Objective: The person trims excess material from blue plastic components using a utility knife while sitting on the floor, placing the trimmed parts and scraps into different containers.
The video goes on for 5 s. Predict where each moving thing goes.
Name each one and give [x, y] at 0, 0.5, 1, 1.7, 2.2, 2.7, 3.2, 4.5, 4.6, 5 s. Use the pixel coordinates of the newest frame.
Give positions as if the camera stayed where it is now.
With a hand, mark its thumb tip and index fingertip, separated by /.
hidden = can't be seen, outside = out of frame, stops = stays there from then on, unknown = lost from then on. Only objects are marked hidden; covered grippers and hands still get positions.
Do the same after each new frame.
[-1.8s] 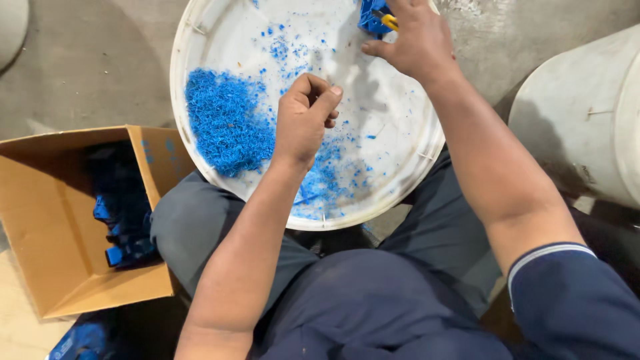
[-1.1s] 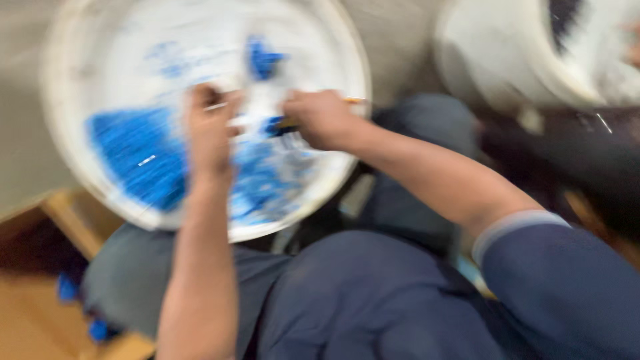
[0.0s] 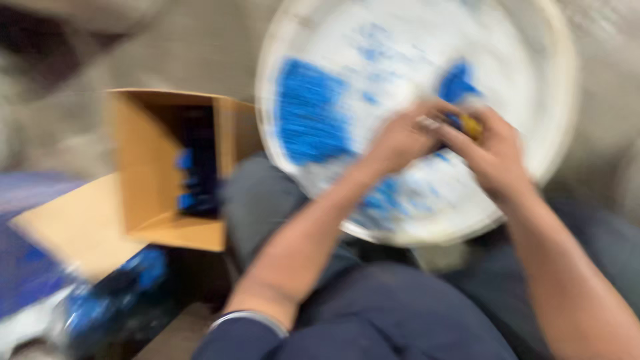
yellow utility knife: [468, 125] [502, 129] [490, 122] [469, 110] [479, 112] [474, 115] [492, 119] stops
blue plastic component: [447, 128] [464, 151] [480, 148] [429, 128] [436, 122] [437, 126] [456, 130] [474, 128] stops
left hand: [444, 136]/[451, 116] [477, 135]/[488, 118] [494, 125]/[491, 122] [424, 104]/[427, 111] [439, 93]/[441, 97] [440, 85]/[441, 98] [458, 97]/[453, 88] [486, 96]/[487, 91] stops
right hand: [448, 133]/[461, 122] [484, 132]/[482, 125] [493, 127]/[482, 123] [448, 119]/[455, 118] [469, 116]/[475, 107] [471, 124]/[469, 108] [458, 146]/[484, 116] [449, 150]/[493, 132] stops

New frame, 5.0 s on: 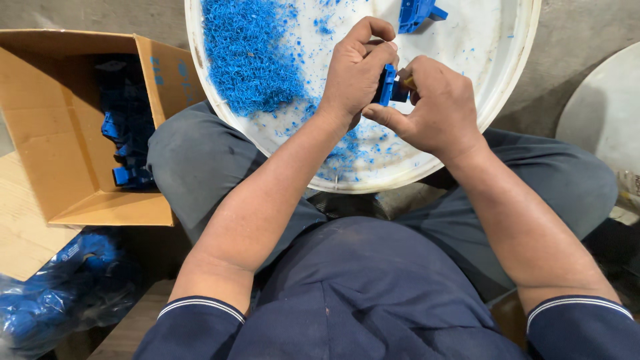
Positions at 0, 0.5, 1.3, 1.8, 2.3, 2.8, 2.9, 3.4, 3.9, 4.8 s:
yellow utility knife: [408, 82] [404, 91] [403, 98] [416, 86] [430, 74] [418, 69] [412, 72] [422, 72] [415, 80] [422, 79]
blue plastic component: [388, 86] [387, 85] [387, 81] [390, 72] [394, 77] [392, 77] [393, 74] [398, 74] [401, 73] [403, 56]
left hand: [394, 47]/[394, 40] [394, 47]/[394, 39] [392, 43]/[391, 36] [384, 34]/[385, 33] [397, 32]/[397, 64] [393, 32]/[395, 62] [392, 32]/[397, 59] [399, 33]/[400, 61] [404, 32]/[391, 69] [396, 60]/[396, 58]
right hand: [361, 116]/[406, 94] [365, 110]/[407, 106] [363, 111]/[412, 111] [371, 99]/[413, 103] [396, 81]/[420, 79] [370, 117]/[416, 81] [368, 115]/[415, 83] [368, 114]/[421, 81] [373, 106]/[420, 94] [386, 90]/[423, 93]

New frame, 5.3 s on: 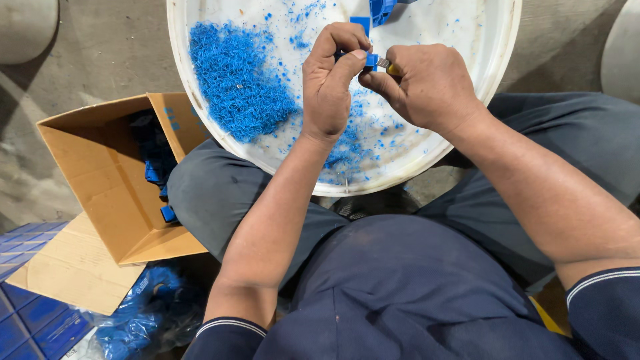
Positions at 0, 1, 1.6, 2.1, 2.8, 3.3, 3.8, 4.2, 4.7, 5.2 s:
yellow utility knife: [392, 68] [388, 68] [382, 78] [382, 78] [384, 76] [382, 76] [380, 76] [383, 88] [387, 68] [388, 67]
blue plastic component: [364, 52] [361, 73] [360, 71] [359, 66] [363, 66] [362, 65] stops
left hand: [359, 59]/[358, 56] [354, 34]/[360, 59] [350, 28]/[358, 54] [345, 22]/[356, 50] [352, 22]/[366, 38] [350, 22]/[364, 37] [348, 22]/[363, 38] [342, 21]/[358, 32] [347, 22]/[348, 41] [346, 21]/[349, 44]
right hand: [361, 81]/[402, 82] [353, 123]/[385, 72] [347, 117]/[390, 83] [350, 116]/[389, 85] [349, 115]/[391, 84] [349, 114]/[393, 86] [348, 114]/[394, 86] [353, 108]/[396, 94] [354, 102]/[393, 76] [355, 99]/[394, 71]

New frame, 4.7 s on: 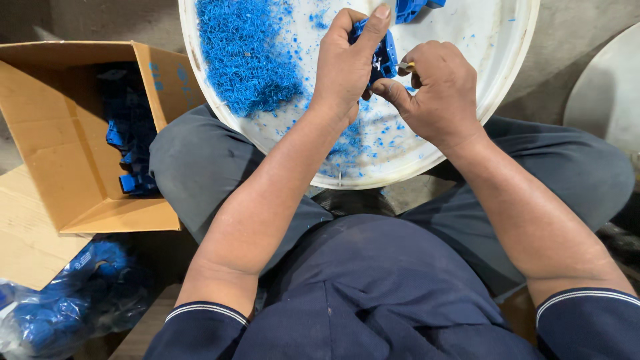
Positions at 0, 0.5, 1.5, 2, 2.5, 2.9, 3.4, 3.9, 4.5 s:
yellow utility knife: [409, 67] [411, 66] [416, 63] [413, 64] [404, 87] [413, 66] [405, 72] [411, 71] [403, 85]
left hand: [383, 10]/[376, 31] [383, 8]/[376, 35] [384, 6]/[379, 31] [384, 6]/[376, 34] [387, 17]/[384, 21] [371, 12]/[367, 28] [375, 17]/[370, 27] stops
right hand: [371, 94]/[412, 77] [374, 91]/[414, 72] [377, 92]/[416, 71] [375, 91]/[416, 74] [370, 96]/[412, 99] [377, 83]/[408, 84] [381, 72]/[398, 87] [381, 81]/[412, 89] [380, 87]/[401, 98]

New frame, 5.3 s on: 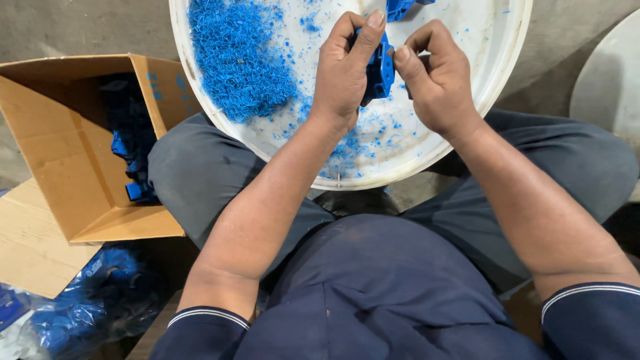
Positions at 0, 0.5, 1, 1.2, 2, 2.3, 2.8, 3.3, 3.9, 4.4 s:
yellow utility knife: [402, 60] [416, 70] [418, 63] [405, 69] [402, 88] [406, 70] [419, 54] [403, 62] [403, 67] [400, 76]
blue plastic component: [378, 66] [376, 51] [376, 49] [379, 56] [377, 54] [368, 45] [381, 63] [375, 76] stops
left hand: [378, 19]/[378, 38] [362, 2]/[365, 29] [351, 1]/[372, 26] [357, 2]/[372, 31] [352, 5]/[369, 34] [341, 5]/[359, 19] [360, 31]/[371, 22] [371, 34]/[367, 39] stops
right hand: [400, 49]/[409, 56] [380, 95]/[406, 66] [373, 95]/[409, 64] [367, 98]/[406, 71] [370, 97]/[409, 101] [369, 92]/[394, 79] [397, 63]/[398, 63] [366, 116]/[395, 64] [365, 120]/[398, 74] [360, 116]/[405, 88]

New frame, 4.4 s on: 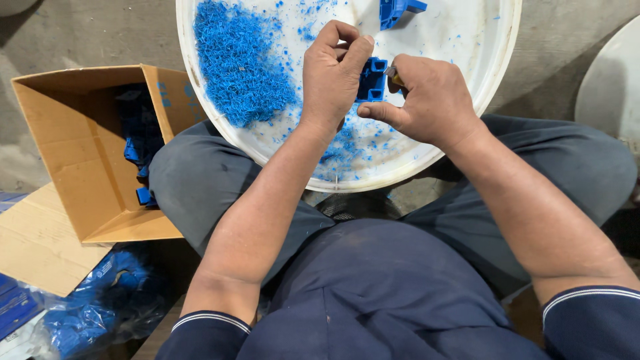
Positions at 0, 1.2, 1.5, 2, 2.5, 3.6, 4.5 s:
yellow utility knife: [396, 78] [414, 59] [410, 63] [402, 65] [378, 58] [413, 63] [406, 74]
blue plastic component: [371, 80] [376, 68] [375, 73] [372, 76] [343, 74] [379, 73] [382, 72]
left hand: [369, 38]/[362, 46] [357, 24]/[375, 51] [362, 28]/[376, 54] [356, 33]/[372, 52] [331, 28]/[341, 52] [369, 30]/[376, 58] [372, 31]/[380, 57]
right hand: [357, 119]/[401, 89] [380, 85]/[403, 66] [369, 95]/[410, 77] [362, 92]/[403, 76] [345, 90]/[378, 69] [372, 95]/[409, 74] [374, 93]/[409, 88]

